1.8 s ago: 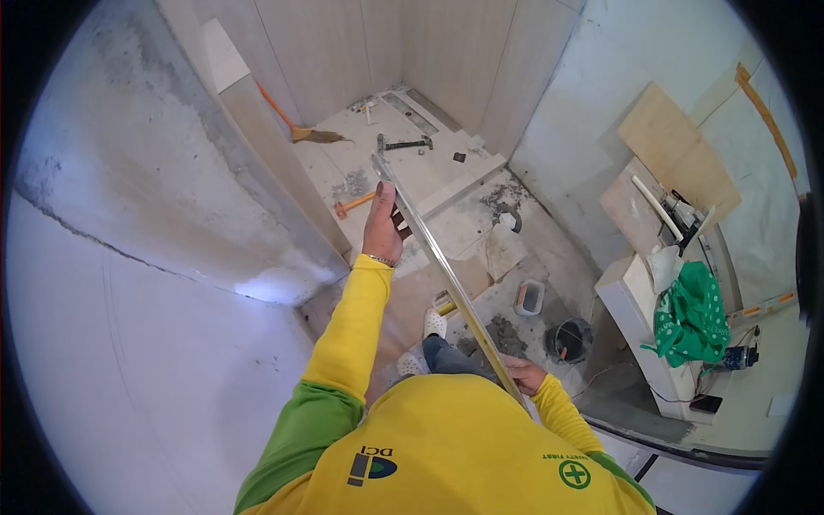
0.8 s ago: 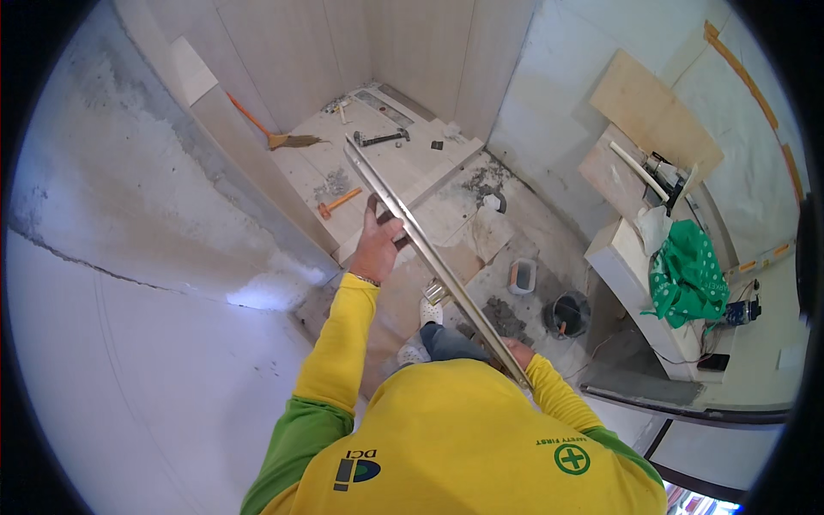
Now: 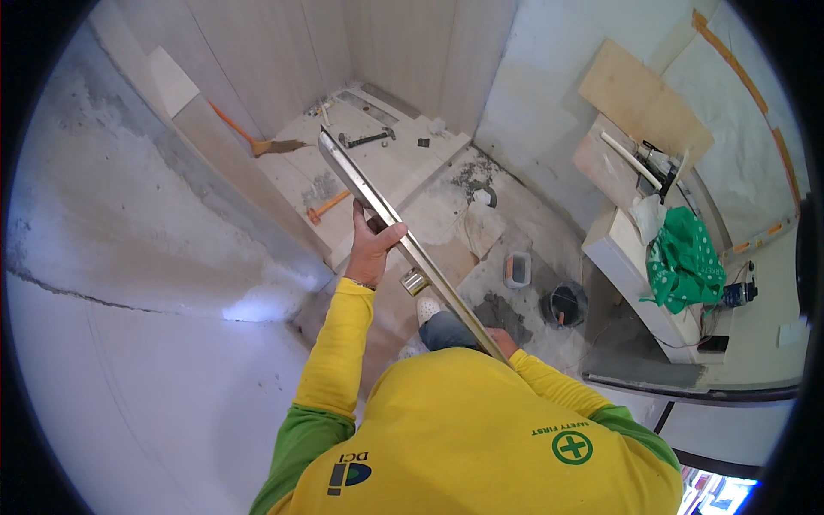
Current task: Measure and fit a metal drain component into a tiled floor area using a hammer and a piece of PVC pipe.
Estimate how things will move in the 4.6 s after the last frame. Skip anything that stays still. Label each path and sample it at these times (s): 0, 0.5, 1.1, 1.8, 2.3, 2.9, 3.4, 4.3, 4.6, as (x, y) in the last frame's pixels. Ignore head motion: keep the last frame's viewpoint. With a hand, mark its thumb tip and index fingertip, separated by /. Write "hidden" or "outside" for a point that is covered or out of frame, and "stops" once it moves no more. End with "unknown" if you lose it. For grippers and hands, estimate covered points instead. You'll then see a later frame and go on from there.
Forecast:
steel drain channel with round outlet: (417, 257) (391, 211) (435, 149) (393, 111) (388, 101) (385, 100) (368, 106) (398, 136) (383, 125)
left hand: (401, 225)/(369, 192) (366, 169)/(364, 167) (339, 150)/(327, 164) (313, 109)/(301, 123) (315, 77)/(304, 87) (314, 59)/(302, 68) (312, 67)/(301, 74) (342, 106)/(345, 101) (332, 107)/(331, 103)
right hand: (478, 329)/(472, 331) (451, 264)/(457, 281) (459, 186)/(462, 187) (397, 117)/(409, 134) (393, 105)/(401, 121) (383, 103)/(389, 116) (356, 103)/(353, 114) (395, 135)/(395, 140) (398, 118)/(402, 121)

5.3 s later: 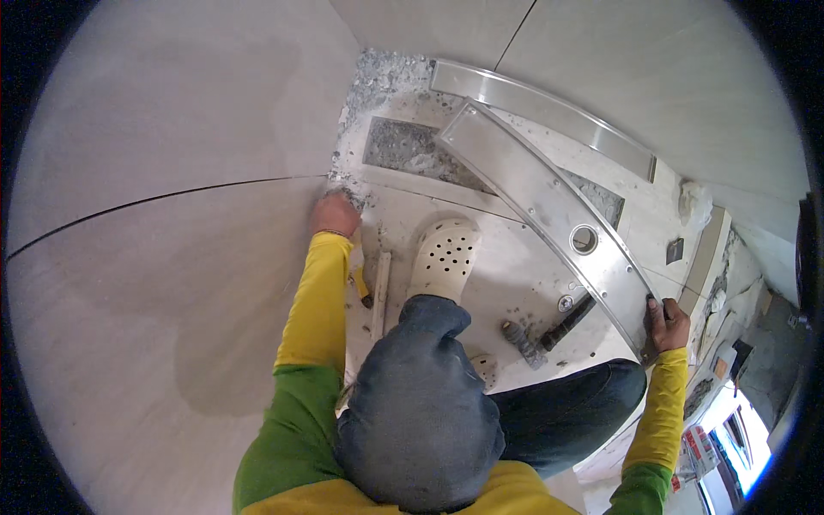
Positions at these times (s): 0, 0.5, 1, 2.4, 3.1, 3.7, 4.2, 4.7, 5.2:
steel drain channel with round outlet: (566, 223) (527, 211) (499, 171) (504, 175) (490, 171) (505, 172) (507, 176) (504, 174) (498, 177)
left hand: (351, 195)/(343, 192) (385, 156)/(380, 151) (358, 153)/(357, 158) (362, 152)/(353, 156) (353, 155)/(352, 157) (474, 174)/(470, 135) unknown
right hand: (654, 299)/(662, 309) (624, 267)/(633, 270) (590, 186)/(600, 180) (596, 191)/(603, 185) (588, 184)/(592, 177) (568, 207)/(596, 183) (560, 217)/(575, 195) (550, 214)/(553, 199) (548, 215)/(546, 205)

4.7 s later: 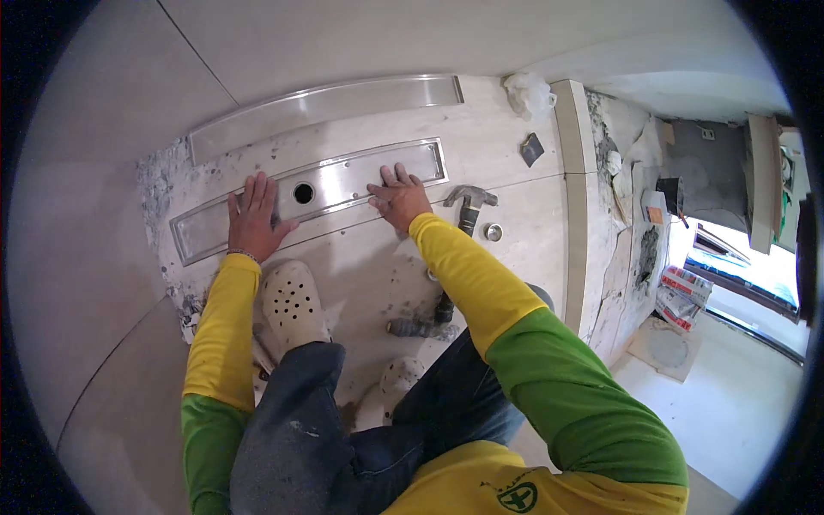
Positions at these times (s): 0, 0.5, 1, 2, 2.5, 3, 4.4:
right hand: (373, 200)/(370, 182) (373, 200)/(368, 191) (378, 196)/(378, 185) (384, 190)/(395, 172) (380, 194)/(383, 181) (375, 212)/(377, 182) (423, 202)/(446, 178)

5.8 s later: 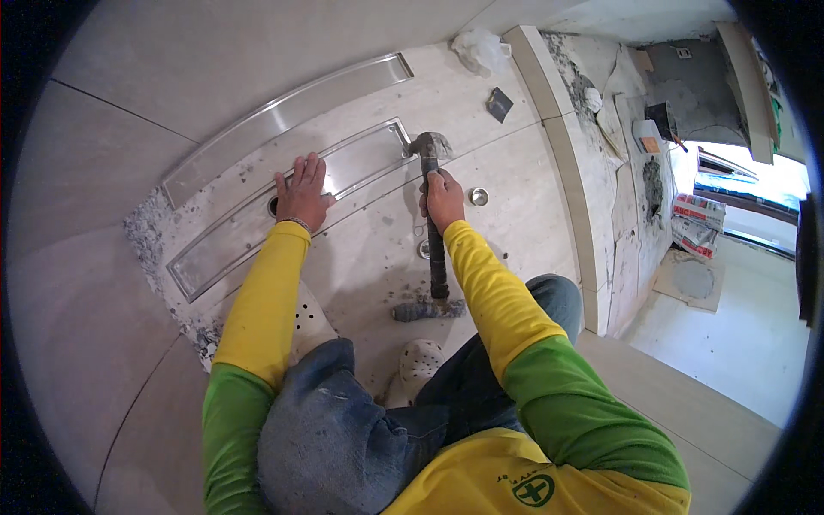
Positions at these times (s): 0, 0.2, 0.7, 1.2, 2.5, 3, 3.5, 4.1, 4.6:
claw hammer with black handle: (434, 212) (431, 208) (414, 183) (389, 200) (341, 226) (441, 221) (453, 231) stops
right hand: (431, 170)/(424, 179) (428, 163)/(421, 169) (406, 142)/(402, 146) (375, 162)/(374, 160) (324, 191)/(326, 190) (438, 165)/(450, 171) (447, 182)/(463, 181) stops

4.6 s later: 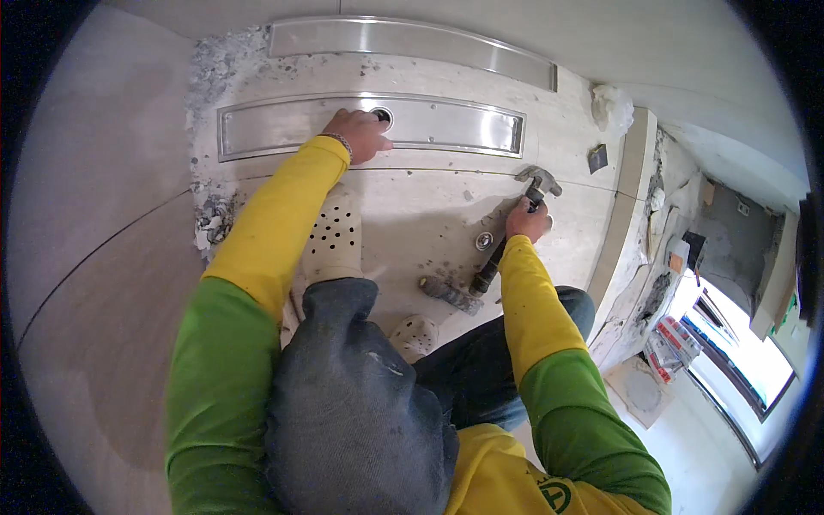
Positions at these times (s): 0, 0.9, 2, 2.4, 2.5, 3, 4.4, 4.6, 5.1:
steel drain channel with round outlet: (376, 121) (407, 101) (358, 125) (358, 125) (358, 125) (358, 125) (354, 120) (358, 120) (361, 120)
claw hammer with black handle: (510, 236) (547, 236) (527, 234) (500, 248) (504, 246) (512, 226) stops
left hand: (386, 141)/(377, 129) (394, 144)/(382, 130) (387, 144)/(374, 135) (377, 139)/(369, 134) (370, 138)/(368, 136) (352, 133)/(358, 130) (286, 152)/(277, 142) stops
right hand: (524, 197)/(540, 198) (515, 195)/(530, 198) (520, 184)/(543, 192) (515, 176)/(546, 176) (515, 175)/(544, 169) (489, 173)/(514, 159) (364, 131)/(380, 118) (362, 131)/(381, 115) (367, 131)/(376, 124)

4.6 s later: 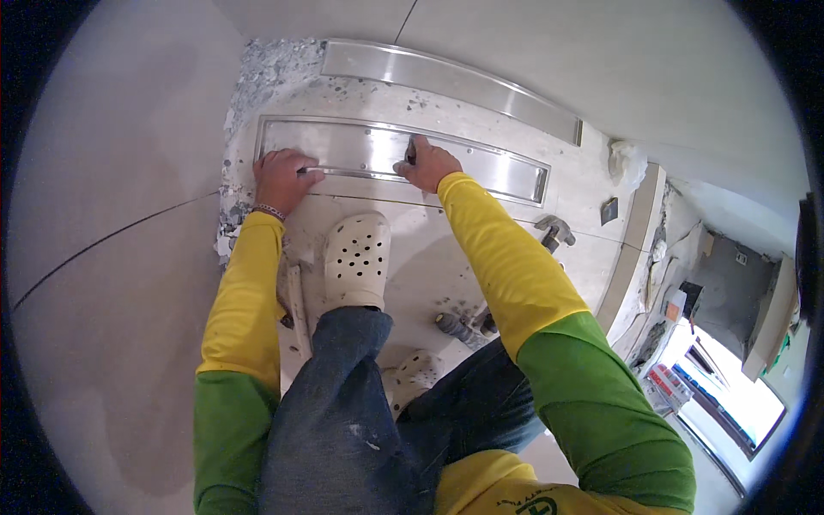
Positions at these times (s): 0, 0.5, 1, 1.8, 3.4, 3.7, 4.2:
steel drain channel with round outlet: (404, 152) (407, 152) (418, 153) (423, 154) (411, 153) stops
left hand: (321, 171)/(312, 160) (317, 172)/(310, 162) (274, 144)/(262, 126) (259, 139)/(247, 130) (366, 122)/(364, 114) stops
right hand: (399, 163)/(418, 149) (404, 163)/(412, 158) (432, 169)/(435, 164) (447, 181)/(451, 176) (483, 150)/(487, 138) stops

